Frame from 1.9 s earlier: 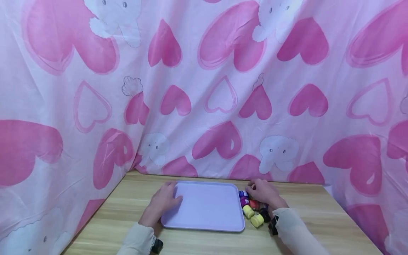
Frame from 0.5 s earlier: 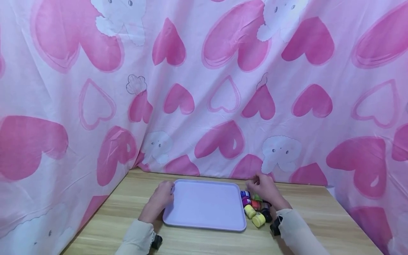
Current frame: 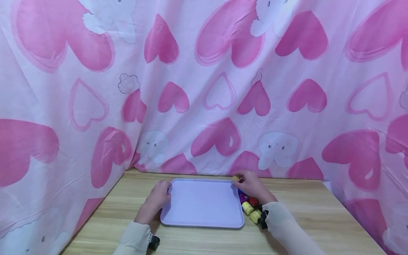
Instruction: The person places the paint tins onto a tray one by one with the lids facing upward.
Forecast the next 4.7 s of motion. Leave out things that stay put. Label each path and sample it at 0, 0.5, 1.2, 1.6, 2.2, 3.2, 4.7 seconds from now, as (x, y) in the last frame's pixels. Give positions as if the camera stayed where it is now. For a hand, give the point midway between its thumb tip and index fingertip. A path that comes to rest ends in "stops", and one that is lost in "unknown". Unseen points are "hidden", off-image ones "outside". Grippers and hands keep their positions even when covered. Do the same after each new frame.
blue-lidded paint tin: (242, 192) (242, 192) (242, 192) (242, 192) (243, 187) (241, 182) (226, 180)
right hand: (234, 182) (229, 185) (238, 184) (239, 191) (239, 189) (238, 183) (224, 179)

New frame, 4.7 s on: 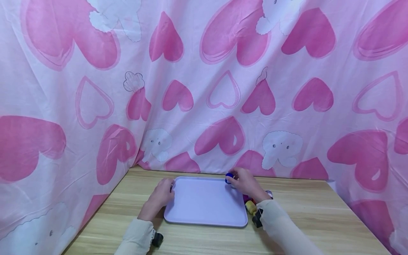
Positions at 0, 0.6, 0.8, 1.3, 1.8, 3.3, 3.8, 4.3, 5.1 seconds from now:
right hand: (228, 178) (225, 180) (226, 181) (226, 180) (225, 181) (252, 180) (257, 186) (258, 192) (255, 192)

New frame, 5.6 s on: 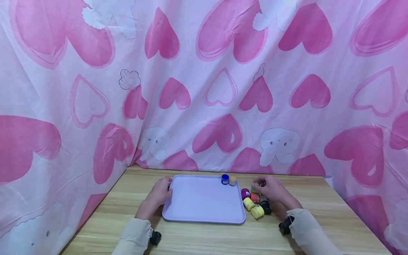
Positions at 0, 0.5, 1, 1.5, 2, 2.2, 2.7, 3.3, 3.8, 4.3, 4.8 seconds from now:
light green paint tin: (256, 186) (255, 186) (252, 185) (247, 183) (238, 183) (236, 183) (231, 182) (225, 182) (221, 180) (219, 178) (217, 178)
right hand: (254, 186) (253, 186) (250, 184) (245, 182) (237, 180) (234, 181) (230, 181) (225, 182) (220, 180) (218, 178) (216, 179)

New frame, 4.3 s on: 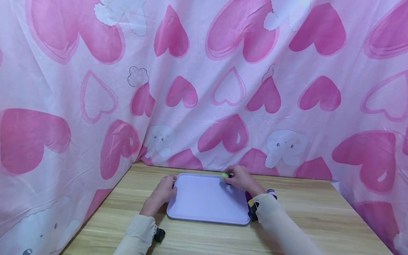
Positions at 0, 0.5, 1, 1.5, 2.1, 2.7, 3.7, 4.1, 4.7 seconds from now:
right hand: (223, 178) (221, 179) (221, 178) (221, 178) (227, 175) (239, 176) (250, 187) (251, 191) (248, 195)

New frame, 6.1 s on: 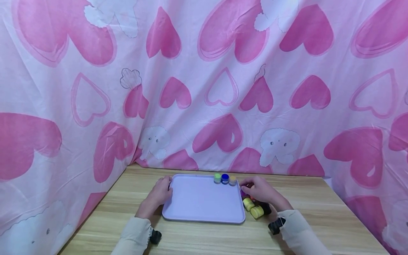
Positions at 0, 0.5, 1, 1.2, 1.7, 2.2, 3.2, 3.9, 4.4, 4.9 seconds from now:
magenta paint tin: (245, 191) (242, 188) (236, 187) (234, 187) (229, 186) (224, 186) (215, 182) (210, 179) stops
right hand: (242, 189) (239, 187) (233, 186) (231, 186) (226, 186) (221, 186) (212, 183) (209, 180) stops

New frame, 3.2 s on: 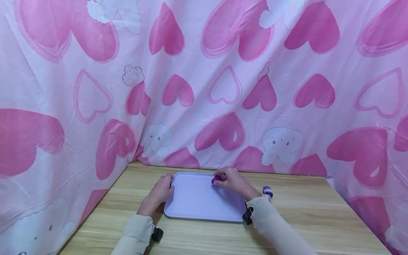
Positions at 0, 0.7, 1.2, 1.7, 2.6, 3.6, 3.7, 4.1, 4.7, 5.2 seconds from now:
right hand: (215, 182) (211, 178) (210, 177) (210, 176) (214, 176) (230, 176) (232, 176) (238, 177) (251, 177) (258, 181)

